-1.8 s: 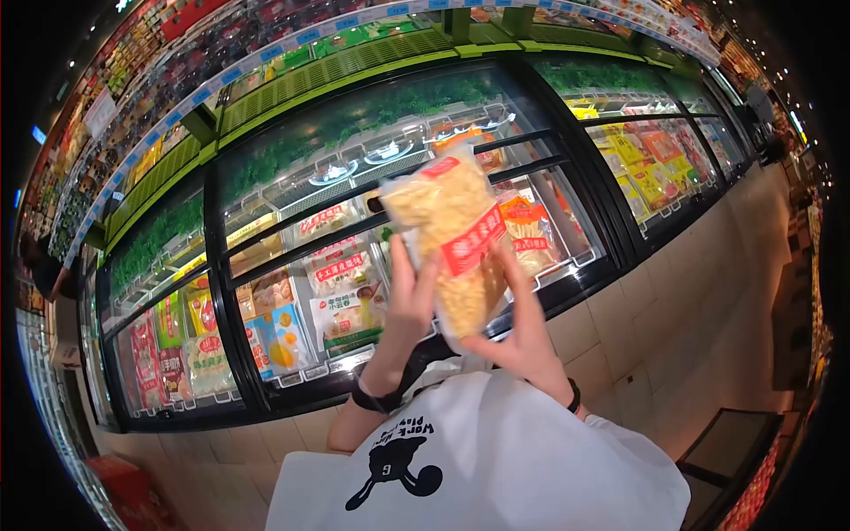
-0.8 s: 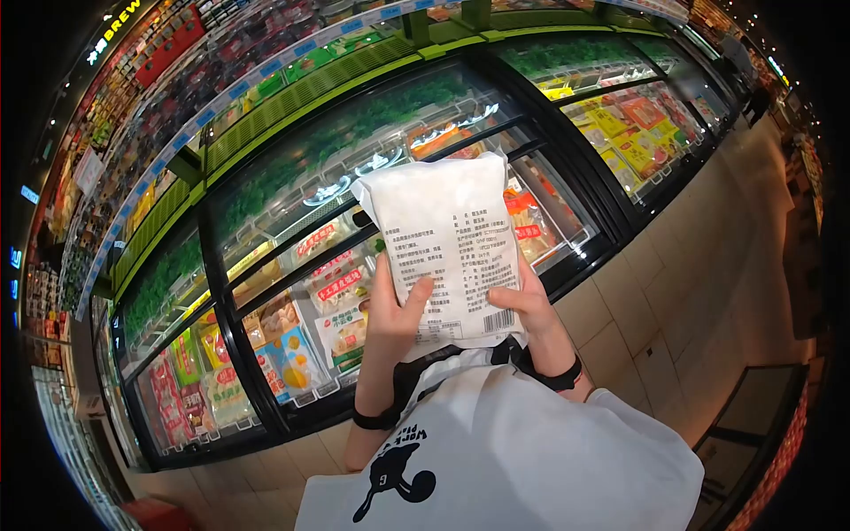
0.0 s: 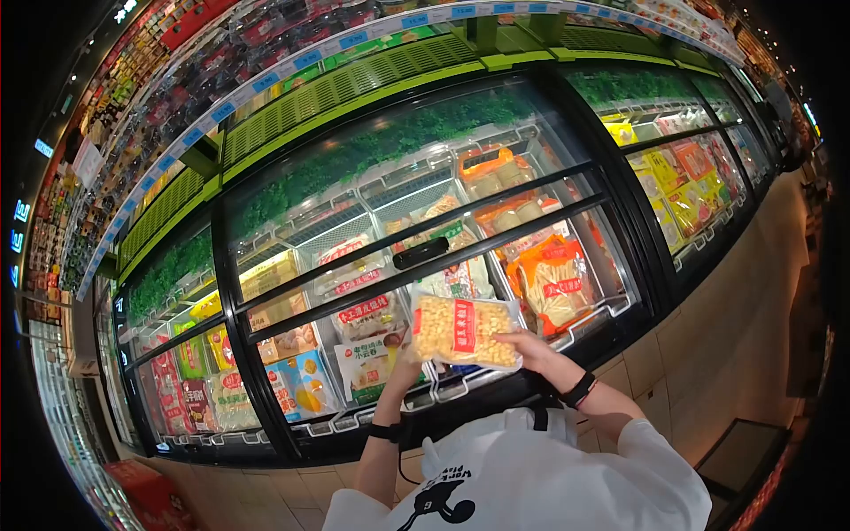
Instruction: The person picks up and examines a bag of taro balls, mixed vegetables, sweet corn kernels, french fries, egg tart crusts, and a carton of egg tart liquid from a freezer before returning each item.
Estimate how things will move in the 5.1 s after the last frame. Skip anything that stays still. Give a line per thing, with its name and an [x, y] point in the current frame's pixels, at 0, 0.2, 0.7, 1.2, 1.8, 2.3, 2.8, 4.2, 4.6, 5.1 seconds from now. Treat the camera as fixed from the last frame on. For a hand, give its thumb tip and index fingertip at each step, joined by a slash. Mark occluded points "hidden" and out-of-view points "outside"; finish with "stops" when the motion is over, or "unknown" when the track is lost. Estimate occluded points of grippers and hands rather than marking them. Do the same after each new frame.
bag of sweet corn kernels: [464, 329] [464, 283] [426, 227] [431, 214] [431, 214] [431, 214] hidden hidden hidden hidden
orange and clear bag of french fries: [552, 283] [552, 283] [552, 283] [552, 283] [552, 283] [559, 286] [619, 303] [660, 274] [657, 288] [678, 260]
left hand: [424, 350]/[427, 342] [394, 339]/[399, 335] [389, 319]/[389, 314] [435, 263]/[426, 237] [414, 257]/[421, 242] [439, 276]/[420, 246] [583, 323]/[576, 312] [668, 307]/[649, 297] [663, 312]/[644, 300] [676, 299]/[652, 277]
right hand: [495, 338]/[487, 329] [488, 285]/[484, 281] [471, 248]/[471, 237] [542, 236]/[550, 224] [568, 279]/[567, 281] [569, 289]/[573, 293] [656, 322]/[657, 300] [771, 304]/[766, 314] [702, 300]/[704, 308] [732, 270]/[696, 248]

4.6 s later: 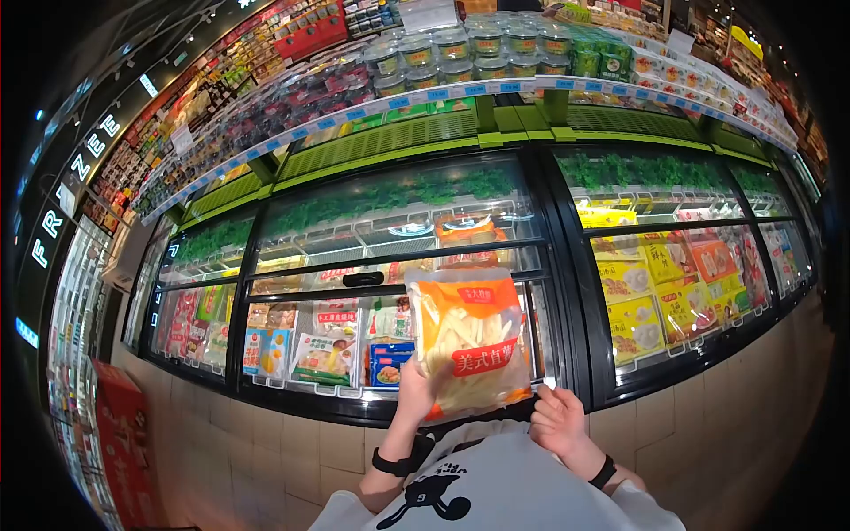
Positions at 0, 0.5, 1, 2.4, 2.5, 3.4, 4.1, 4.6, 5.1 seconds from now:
orange and clear bag of french fries: [469, 342] [463, 312] [473, 308] [544, 276] [550, 278] [542, 266] [552, 281] [533, 300] [427, 365]
orange and clear bag of french fries: hidden hidden [485, 385] [485, 385] [485, 385] [485, 385] [485, 385] [485, 385] [473, 320]
left hand: [454, 362]/[449, 347] [427, 337]/[427, 315] [431, 315]/[428, 297] [547, 405]/[570, 352] [547, 410]/[576, 365] [470, 326]/[486, 336] [484, 356]/[488, 352] [533, 380]/[516, 330] [401, 359]/[410, 357]
right hand: [559, 388]/[550, 394] [560, 348]/[531, 316] [502, 311]/[504, 279] unknown

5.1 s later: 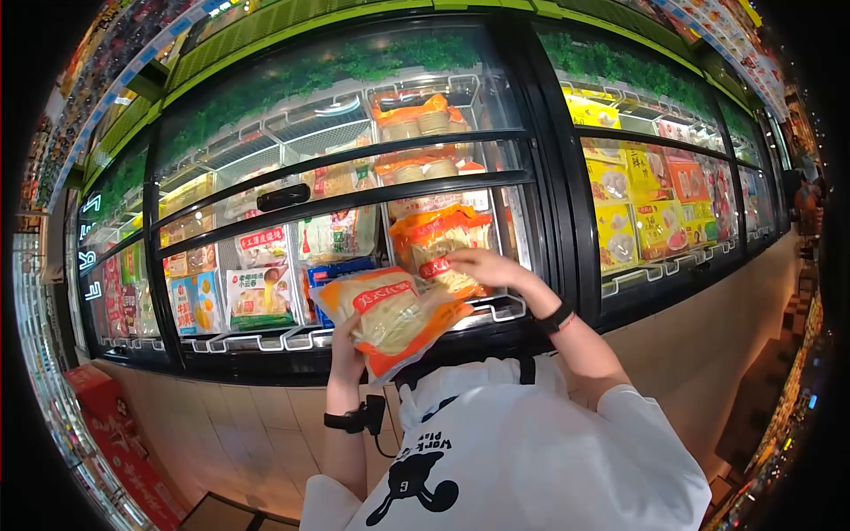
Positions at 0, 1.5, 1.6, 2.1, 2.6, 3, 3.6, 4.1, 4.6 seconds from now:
orange and clear bag of french fries: [390, 316] [464, 445] [464, 445] [464, 445] [464, 445] [464, 445] [328, 262] [327, 238] [418, 253]
orange and clear bag of french fries: [444, 248] [656, 318] [702, 335] [717, 346] [708, 334] [711, 332] [552, 296] [439, 263] [454, 224]
left hand: [356, 313]/[365, 303] [548, 415]/[572, 383] [570, 411]/[599, 391] [578, 415]/[613, 412] [566, 407]/[600, 409] [572, 416]/[606, 416] [388, 296]/[367, 271] [358, 255]/[347, 261] [455, 279]/[451, 283]
right hand: [453, 267]/[447, 260] [603, 292]/[561, 260] [672, 312]/[628, 287] [683, 325]/[649, 336] [682, 319]/[654, 325] [667, 308]/[641, 315] [568, 244]/[561, 239] [449, 236]/[450, 231] [448, 200]/[441, 204]

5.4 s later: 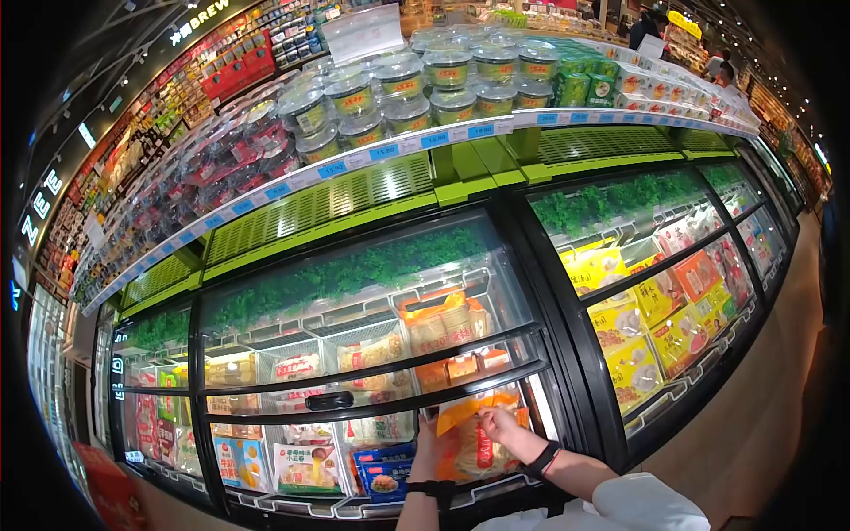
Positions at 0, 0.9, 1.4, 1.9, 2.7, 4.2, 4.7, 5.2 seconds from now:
orange and clear bag of french fries: [478, 433] [519, 523] stops
orange bag of egg tart crusts: [458, 370] [551, 469] [554, 515] [554, 527] [554, 506] [529, 502] [534, 519] [545, 524]
left hand: [432, 413]/[447, 413] [503, 497]/[505, 466] outside/[506, 494] outside/[499, 492] [505, 517]/[513, 481] [464, 487]/[475, 463] [453, 493]/[475, 465] [457, 492]/[480, 465]
right hand: [483, 410]/[485, 408] [616, 496]/[609, 444] [599, 514]/[590, 458] outside/[588, 471] [616, 461]/[586, 450] [578, 471]/[557, 459] [567, 522]/[566, 466] [570, 521]/[578, 467]

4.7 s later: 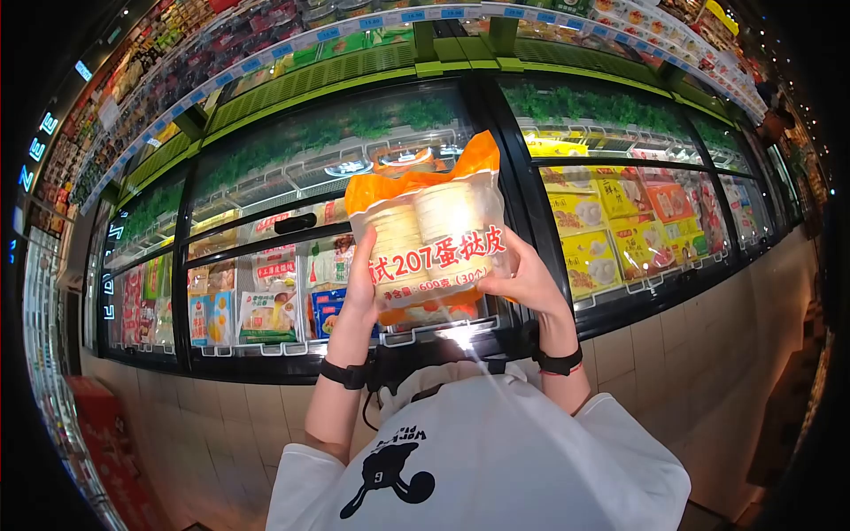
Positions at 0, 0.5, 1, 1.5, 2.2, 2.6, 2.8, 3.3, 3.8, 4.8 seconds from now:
orange bag of egg tart crusts: [430, 234] [438, 230] [433, 240] [448, 249] [448, 271] [435, 287] [432, 287] [429, 284] [442, 293] [442, 293]
yellow carton of egg tart liquid: hidden hidden hidden hidden hidden [460, 237] [460, 237] [460, 237] [460, 245] [424, 260]
left hand: [368, 228]/[396, 222] [371, 225]/[401, 220] [358, 231]/[399, 224] [422, 253]/[419, 228] [404, 258]/[418, 256] [419, 273]/[422, 269] [415, 265]/[415, 264] [393, 240]/[385, 247] [427, 262]/[418, 237] [414, 268]/[404, 249]
right hand: [478, 287]/[478, 223] [478, 276]/[487, 218] [489, 272]/[489, 218] [494, 249]/[485, 237] [490, 253]/[478, 251] [447, 260]/[452, 266] [444, 264]/[454, 273] [445, 231]/[456, 227] [433, 214]/[458, 203] [422, 255]/[405, 229]

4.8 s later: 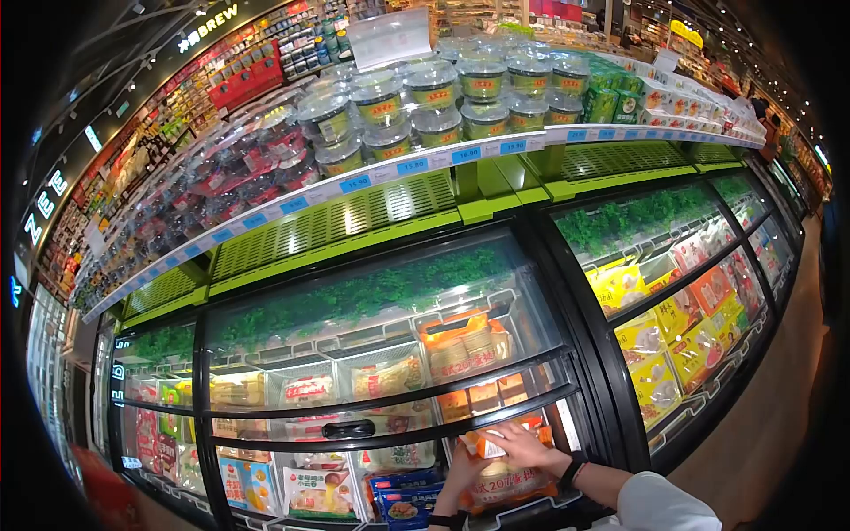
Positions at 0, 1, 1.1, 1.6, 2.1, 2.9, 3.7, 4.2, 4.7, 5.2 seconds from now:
yellow carton of egg tart liquid: [497, 442] [520, 462] [523, 463] [562, 467] [594, 494] [586, 476] [513, 387] [513, 387] [513, 387] hidden
yellow carton of egg tart liquid: hidden hidden hidden hidden hidden hidden [513, 418] [524, 428] [557, 486] outside
left hand: [491, 459]/[476, 438] [538, 519]/[520, 494] [534, 516]/[512, 493] outside outside outside [487, 466]/[476, 458] [494, 460]/[467, 444] [535, 493]/[515, 469] outside
right hand: [504, 454]/[485, 434] [557, 522]/[561, 472] [560, 521]/[557, 479] [617, 487]/[570, 488] [626, 501]/[570, 513] [619, 477]/[575, 478] [520, 399]/[518, 402] [529, 411]/[527, 414] [574, 491]/[563, 473] outside/[650, 501]

